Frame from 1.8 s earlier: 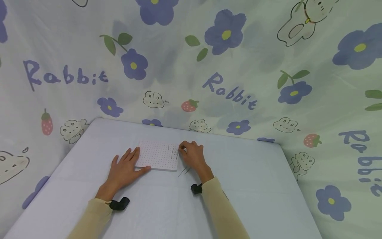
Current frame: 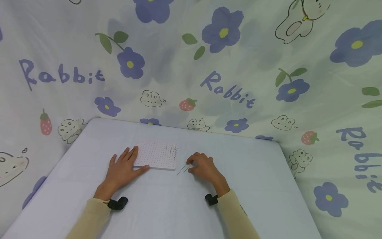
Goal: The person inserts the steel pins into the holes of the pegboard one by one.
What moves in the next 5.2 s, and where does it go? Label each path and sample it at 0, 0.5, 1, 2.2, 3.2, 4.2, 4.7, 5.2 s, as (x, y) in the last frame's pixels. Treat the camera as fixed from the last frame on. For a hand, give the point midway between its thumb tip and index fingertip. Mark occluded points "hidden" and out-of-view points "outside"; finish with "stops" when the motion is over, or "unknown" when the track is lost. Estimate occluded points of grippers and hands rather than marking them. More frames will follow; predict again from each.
thin steel pin: (186, 170) (188, 169) (188, 170) (187, 171) (183, 162) (155, 158) (153, 159) (152, 162)
right hand: (182, 168) (182, 170) (183, 171) (183, 173) (179, 166) (149, 160) (146, 160) (145, 164)

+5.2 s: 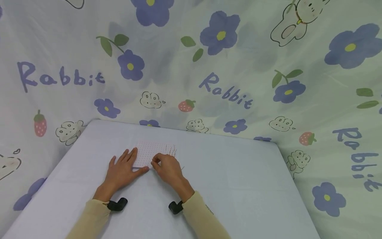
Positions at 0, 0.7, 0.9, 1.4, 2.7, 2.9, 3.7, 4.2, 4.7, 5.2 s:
right hand: (145, 164) (146, 165) (146, 166) (146, 165) (173, 166) (173, 167) (174, 171) (175, 173) stops

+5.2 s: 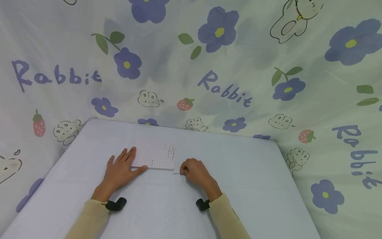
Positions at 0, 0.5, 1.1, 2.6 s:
thin steel pin: (177, 173) (177, 166) (174, 141) (175, 146)
right hand: (174, 175) (173, 168) (169, 146) (168, 145)

